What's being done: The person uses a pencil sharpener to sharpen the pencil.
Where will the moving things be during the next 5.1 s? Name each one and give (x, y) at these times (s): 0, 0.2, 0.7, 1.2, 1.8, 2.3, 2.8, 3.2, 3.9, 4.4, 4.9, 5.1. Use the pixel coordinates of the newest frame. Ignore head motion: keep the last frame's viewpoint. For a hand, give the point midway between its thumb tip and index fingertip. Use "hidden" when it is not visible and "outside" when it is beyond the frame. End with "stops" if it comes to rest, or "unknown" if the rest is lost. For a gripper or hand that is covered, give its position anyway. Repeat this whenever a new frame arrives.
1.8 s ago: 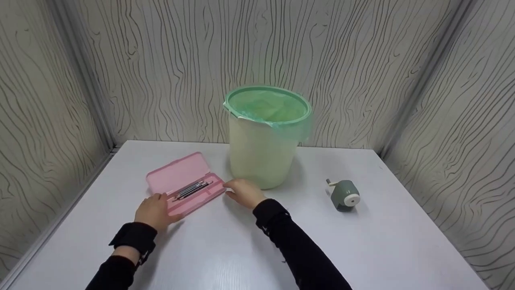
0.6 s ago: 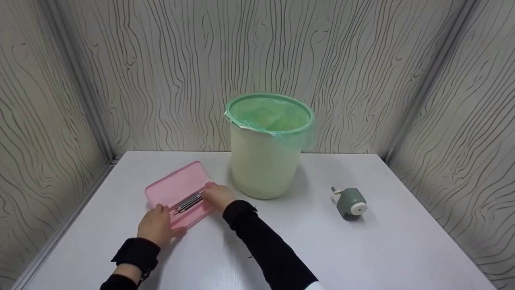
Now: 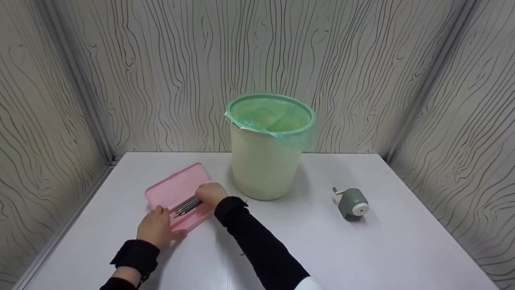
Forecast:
dark pencil: hidden hidden hidden hidden hidden (204, 203) (222, 207) (238, 206) (250, 209) (252, 213) stops
left hand: (182, 231) (183, 231) (182, 232) (182, 232) (183, 231) (183, 233) (184, 232) (197, 224) (239, 211) (255, 213) (261, 218) (260, 217)
right hand: (212, 205) (212, 204) (210, 204) (212, 204) (215, 203) (221, 204) (238, 212) (250, 215) (260, 222) (260, 227) stops

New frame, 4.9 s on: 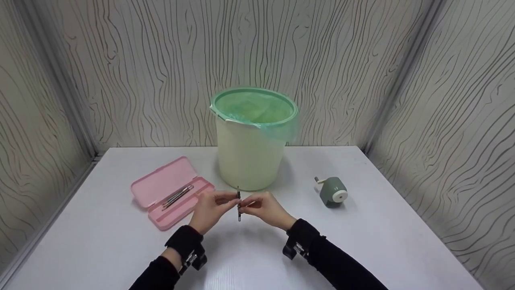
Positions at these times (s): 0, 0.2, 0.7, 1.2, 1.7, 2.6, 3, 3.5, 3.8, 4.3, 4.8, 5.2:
dark pencil: (239, 204) (239, 204) (237, 207) (240, 207) (245, 206) (249, 201) (254, 203) (255, 205) (250, 206) (245, 207) stops
green hand-crank pencil sharpener: (333, 192) (333, 192) (333, 192) (333, 192) (333, 192) (333, 192) (333, 192) (333, 192) (333, 192) (333, 192) (330, 193) (316, 200)
left hand: (246, 206) (246, 205) (247, 209) (246, 215) (248, 216) (246, 210) (250, 212) (248, 214) (243, 215) (238, 216) stops
right hand: (245, 216) (246, 216) (253, 215) (258, 209) (257, 214) (271, 208) (278, 211) (283, 211) (305, 203) (337, 195) (335, 196) (322, 201)

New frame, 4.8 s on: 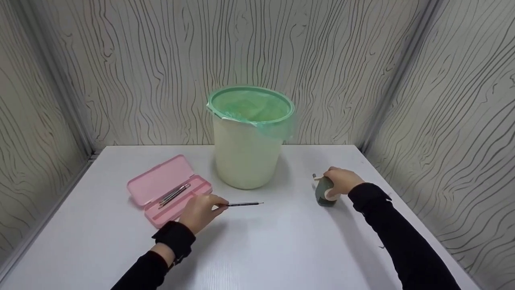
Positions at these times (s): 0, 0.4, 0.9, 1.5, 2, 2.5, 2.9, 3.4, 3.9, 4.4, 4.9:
dark pencil: (241, 205) (241, 206) (243, 208) (244, 208) (246, 210) (247, 212) (247, 214) stops
green hand-crank pencil sharpener: (327, 191) (312, 198) (301, 205) (299, 207) (294, 212) (283, 217) (279, 218) (280, 218) (281, 218) (278, 219) (276, 220)
left hand: (234, 214) (234, 215) (236, 216) (237, 217) (238, 218) (239, 220) (239, 222) (242, 223) stops
right hand: (332, 195) (319, 199) (303, 205) (304, 214) (303, 219) (289, 222) (283, 225) (288, 224) (288, 225) (286, 227) (284, 228)

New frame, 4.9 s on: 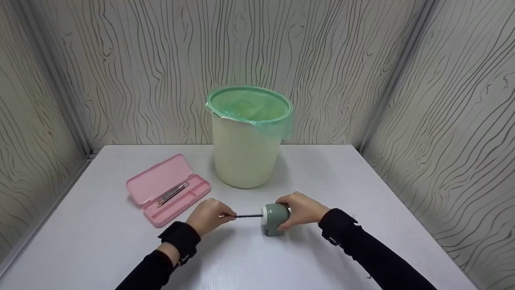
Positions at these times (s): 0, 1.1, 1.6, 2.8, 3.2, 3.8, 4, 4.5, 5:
green hand-crank pencil sharpener: (274, 218) (274, 219) (274, 219) (274, 219) (273, 219) (265, 219) stops
left hand: (242, 224) (246, 224) (248, 224) (251, 225) (259, 222) (269, 222) stops
right hand: (282, 226) (281, 227) (282, 227) (283, 227) (281, 226) (272, 228) (270, 228) (278, 222) (287, 215)

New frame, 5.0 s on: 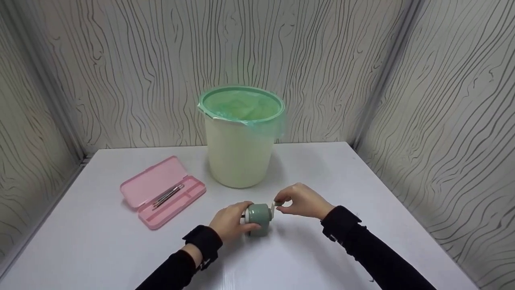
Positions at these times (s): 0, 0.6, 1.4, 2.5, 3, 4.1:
right hand: (282, 213) (282, 210) (280, 209) (281, 230) (283, 234) (284, 232)

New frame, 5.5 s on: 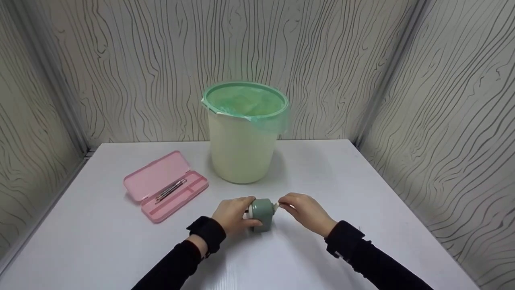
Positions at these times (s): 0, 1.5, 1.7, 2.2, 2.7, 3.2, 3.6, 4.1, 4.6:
right hand: (286, 213) (280, 208) (279, 211) (283, 224) (283, 227) (282, 230) (285, 233) (283, 229) (284, 218)

